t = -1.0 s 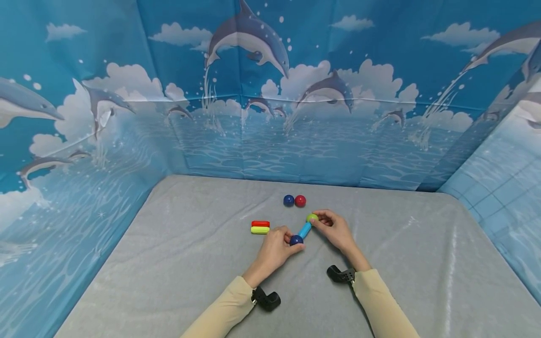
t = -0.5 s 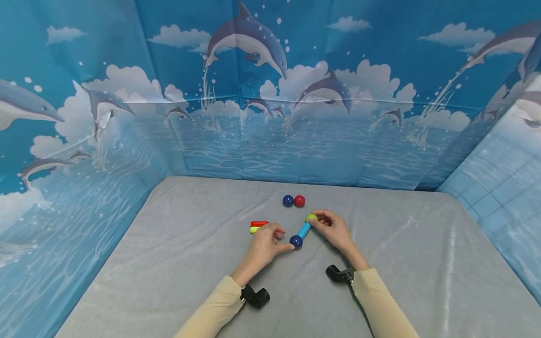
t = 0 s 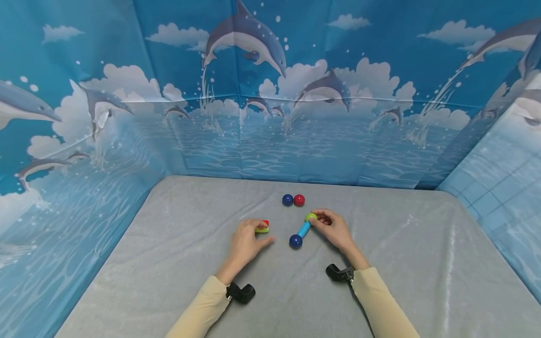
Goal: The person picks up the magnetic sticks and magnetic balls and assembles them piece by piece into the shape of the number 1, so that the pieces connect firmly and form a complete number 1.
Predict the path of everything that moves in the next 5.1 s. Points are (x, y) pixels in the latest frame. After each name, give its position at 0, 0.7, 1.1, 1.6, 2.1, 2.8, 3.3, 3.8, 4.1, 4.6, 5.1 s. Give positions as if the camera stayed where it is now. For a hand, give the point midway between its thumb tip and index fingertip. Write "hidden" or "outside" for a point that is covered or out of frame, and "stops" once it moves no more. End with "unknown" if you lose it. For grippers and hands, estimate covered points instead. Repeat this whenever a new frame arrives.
yellow magnetic stick: (263, 230) (259, 230) (259, 231) (259, 233) (262, 239) (267, 245) (271, 248) (277, 251) (280, 252) stops
left hand: (279, 234) (270, 231) (269, 232) (269, 235) (273, 241) (279, 247) (282, 250) (288, 253) (290, 254) (294, 254) (295, 254)

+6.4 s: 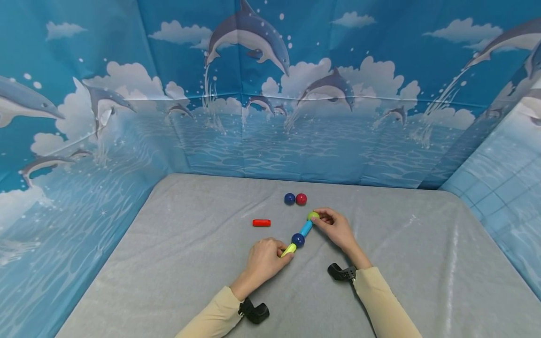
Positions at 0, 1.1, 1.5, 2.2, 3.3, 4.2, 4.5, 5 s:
yellow magnetic stick: (289, 251) (293, 249) (294, 248) (297, 247) (302, 243) stops
dark blue magnetic ball: (298, 240) (301, 239) (302, 237) (304, 236) (307, 233) stops
light blue magnetic stick: hidden (309, 226) (310, 225) (312, 224) (316, 221) stops
left hand: (299, 253) (302, 251) (304, 250) (306, 248) (312, 245) stops

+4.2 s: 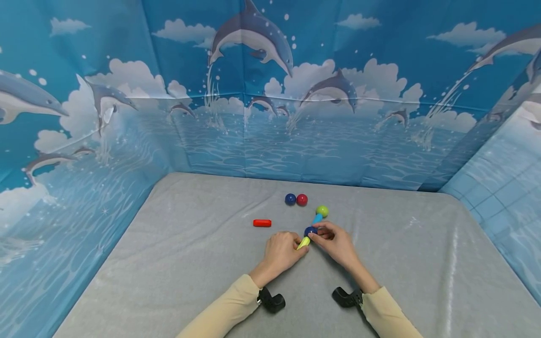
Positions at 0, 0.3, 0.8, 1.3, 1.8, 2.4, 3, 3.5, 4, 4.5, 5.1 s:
left hand: (314, 246) (314, 246) (314, 245) (315, 245) (314, 245) (313, 243) (305, 221) (302, 204) (302, 200) stops

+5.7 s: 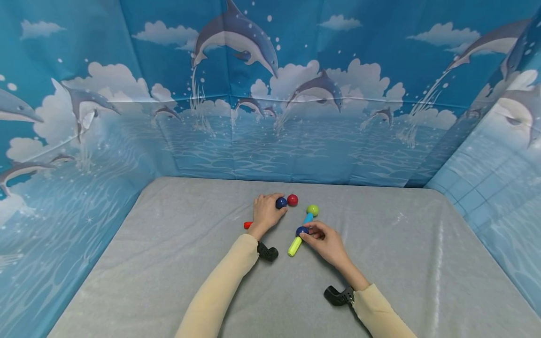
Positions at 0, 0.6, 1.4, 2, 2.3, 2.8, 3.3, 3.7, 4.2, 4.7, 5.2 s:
dark blue magnetic ball: (281, 203) (279, 205) (277, 211) (275, 217) (277, 222) (277, 229) (278, 237) (278, 241) (278, 244) (279, 248) (281, 253)
left hand: (293, 201) (291, 204) (289, 210) (288, 216) (289, 221) (289, 229) (289, 237) (289, 241) (290, 244) (290, 249) (291, 253)

